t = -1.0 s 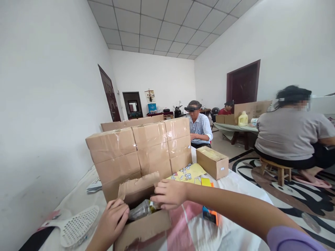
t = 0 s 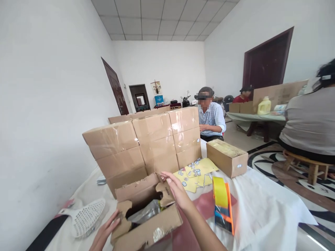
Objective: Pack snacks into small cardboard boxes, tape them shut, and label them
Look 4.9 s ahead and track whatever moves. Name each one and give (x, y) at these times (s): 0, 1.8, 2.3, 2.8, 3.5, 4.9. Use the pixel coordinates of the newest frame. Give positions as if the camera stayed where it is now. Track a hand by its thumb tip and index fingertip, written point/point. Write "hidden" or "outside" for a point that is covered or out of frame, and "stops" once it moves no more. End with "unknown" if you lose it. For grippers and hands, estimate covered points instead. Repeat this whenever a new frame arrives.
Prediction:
small cardboard box with torn flaps: (146, 213) (147, 214) (146, 222) (149, 215) (148, 210) (145, 211)
orange and blue tape dispenser with yellow roll: (222, 204) hidden (208, 194) (207, 193) (208, 192) (182, 199)
left hand: (120, 242)/(121, 215) (161, 190)/(161, 181) (160, 201)/(171, 187) (162, 184)/(162, 189) (160, 214)/(155, 194) (187, 224)/(191, 219)

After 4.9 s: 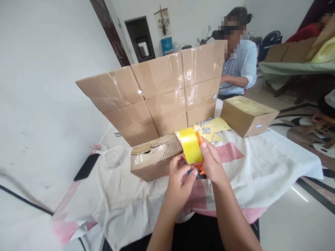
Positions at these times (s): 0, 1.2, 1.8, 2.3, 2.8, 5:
orange and blue tape dispenser with yellow roll: (192, 151) (206, 146) (208, 147) (213, 144) (222, 142) (220, 151)
strip of clear tape: hidden (198, 174) (201, 176) (206, 176) (208, 173) (117, 190)
left hand: (194, 170)/(198, 166) (195, 171)/(195, 170) (199, 177)/(199, 176) (203, 186)/(206, 188) (203, 184)/(206, 185) (114, 186)/(113, 182)
right hand: (201, 142)/(190, 138) (213, 139)/(203, 147) (219, 137)/(207, 145) (228, 133)/(218, 141) (223, 139)/(218, 135) (223, 134)/(217, 136)

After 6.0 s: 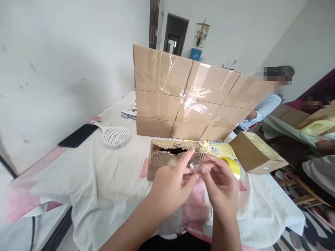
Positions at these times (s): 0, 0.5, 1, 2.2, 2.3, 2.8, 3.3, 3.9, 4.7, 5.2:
strip of clear tape: (193, 167) (169, 158) (161, 152) (156, 148) (157, 149) (157, 149) (162, 148) stops
left hand: (194, 174)/(192, 149) (155, 155)/(157, 144) (152, 156)/(158, 147) (158, 165)/(165, 161) (158, 164)/(164, 161) (156, 165)/(165, 162) (155, 165)/(165, 161) (155, 164)/(165, 162) (154, 167)/(157, 158) (151, 170)/(154, 160)
right hand: (200, 169)/(205, 155) (193, 155)/(193, 142) (170, 151)/(176, 150) (168, 150)/(167, 149) (167, 150)/(167, 148) (168, 150)/(167, 147) (162, 147)/(173, 139) (218, 131)/(223, 132) (217, 152)/(216, 150) (222, 145)/(221, 147)

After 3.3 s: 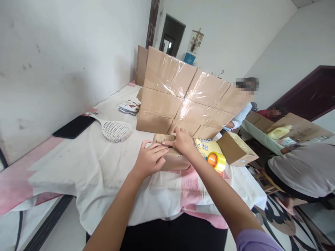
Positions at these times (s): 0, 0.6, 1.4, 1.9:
small cardboard box with torn flaps: (172, 153) (174, 152) (161, 156) (159, 157)
left hand: (161, 155)/(170, 152) (161, 154)/(170, 152) (159, 157)/(162, 150) (155, 160)/(159, 151)
right hand: (164, 141)/(174, 134) (210, 129)/(214, 131) (207, 148)/(206, 147) (212, 142)/(211, 143)

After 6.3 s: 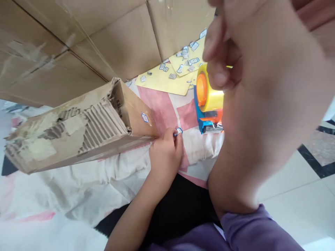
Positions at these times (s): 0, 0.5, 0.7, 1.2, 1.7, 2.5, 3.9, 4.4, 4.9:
small cardboard box with torn flaps: (84, 129) (84, 129) (84, 129) (84, 129) (84, 129) (84, 129) (84, 129) (84, 129) (100, 127)
small blue and white label sticker: (178, 131) (174, 132) (166, 133) (145, 155) (118, 148) (140, 85) (72, 205) (93, 184) (146, 118)
small white label backing paper: hidden hidden hidden (148, 160) (118, 159) (84, 157) hidden hidden hidden
left hand: (178, 135)/(175, 133) (177, 134)/(178, 136) (166, 141)/(164, 141) (130, 153)/(158, 171) (122, 162)/(128, 158) (57, 168)/(91, 170) (54, 197)/(76, 196) (67, 187)/(81, 173) (40, 145)/(28, 138)

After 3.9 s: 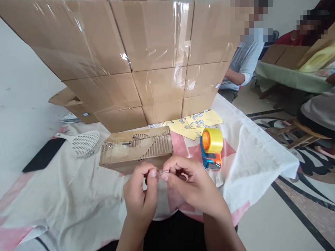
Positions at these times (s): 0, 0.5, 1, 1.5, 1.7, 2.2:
small blue and white label sticker: (163, 172) (168, 167) (175, 147) (174, 149) (172, 148) (171, 148)
left hand: (152, 169)/(157, 173) (152, 168)/(156, 165) (113, 149)/(105, 143) (114, 152)/(105, 142) (116, 153)/(107, 143) (115, 153)/(108, 143)
right hand: (159, 182)/(166, 179) (171, 164)/(169, 157) (178, 147)/(177, 145) (177, 149)/(175, 147) (173, 148)/(173, 147) (171, 147)/(170, 147)

